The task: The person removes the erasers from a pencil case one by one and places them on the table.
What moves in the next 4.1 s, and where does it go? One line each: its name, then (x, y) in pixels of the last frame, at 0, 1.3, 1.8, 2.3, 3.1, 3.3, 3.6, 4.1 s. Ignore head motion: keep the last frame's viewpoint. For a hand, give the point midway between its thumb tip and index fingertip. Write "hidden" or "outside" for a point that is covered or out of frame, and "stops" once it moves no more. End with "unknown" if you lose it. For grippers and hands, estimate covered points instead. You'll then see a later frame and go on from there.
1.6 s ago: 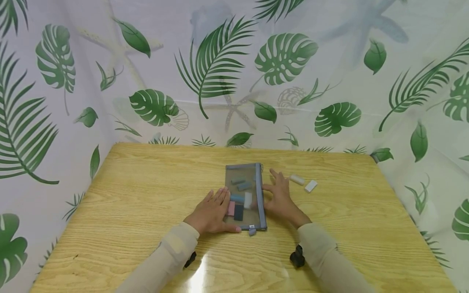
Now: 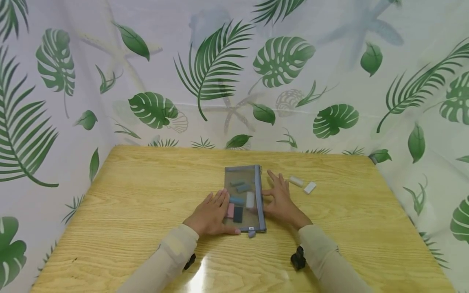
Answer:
white eraser: (250, 200) (285, 189) (293, 192) stops
right hand: (263, 196) (291, 187) (298, 190) (299, 191) (299, 190) (298, 190) (297, 185) (282, 181)

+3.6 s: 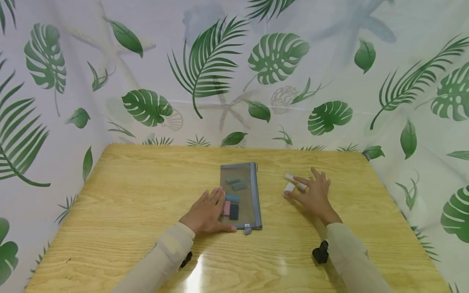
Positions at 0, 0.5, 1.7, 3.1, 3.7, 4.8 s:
grey-blue eraser: (239, 186) (239, 186) (239, 186) (239, 186) (242, 186) (265, 181)
right hand: (293, 182) (278, 178) (258, 179) (254, 182) (256, 182) (274, 178)

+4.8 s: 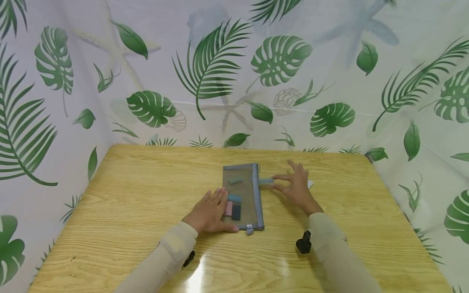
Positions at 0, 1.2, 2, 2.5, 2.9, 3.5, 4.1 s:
grey-blue eraser: (267, 181) (303, 189) (304, 197) stops
right hand: (276, 179) (311, 188) (311, 194) (311, 194) (312, 192) (296, 183) (274, 184)

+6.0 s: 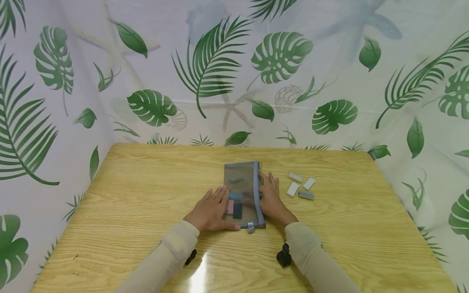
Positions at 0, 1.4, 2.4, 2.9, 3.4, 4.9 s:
light blue eraser: (236, 196) (247, 194) (275, 182) (281, 177) stops
right hand: (264, 193) (263, 189) (286, 178) (291, 175) (292, 178) (270, 176)

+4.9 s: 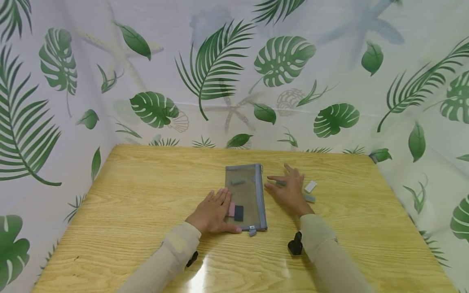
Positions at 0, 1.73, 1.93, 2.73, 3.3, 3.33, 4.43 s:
grey-green eraser: (237, 182) (238, 181) (238, 181) (243, 180) (258, 181) (260, 182) (279, 188)
right hand: (271, 179) (257, 178) (255, 179) (260, 178) (267, 176) (268, 176) (289, 184)

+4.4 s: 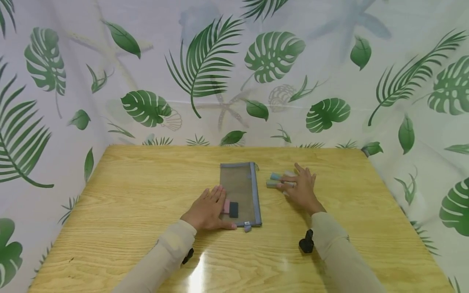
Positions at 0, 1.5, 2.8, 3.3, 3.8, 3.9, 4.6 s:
right hand: (283, 180) (286, 179) (260, 198) (253, 201) stops

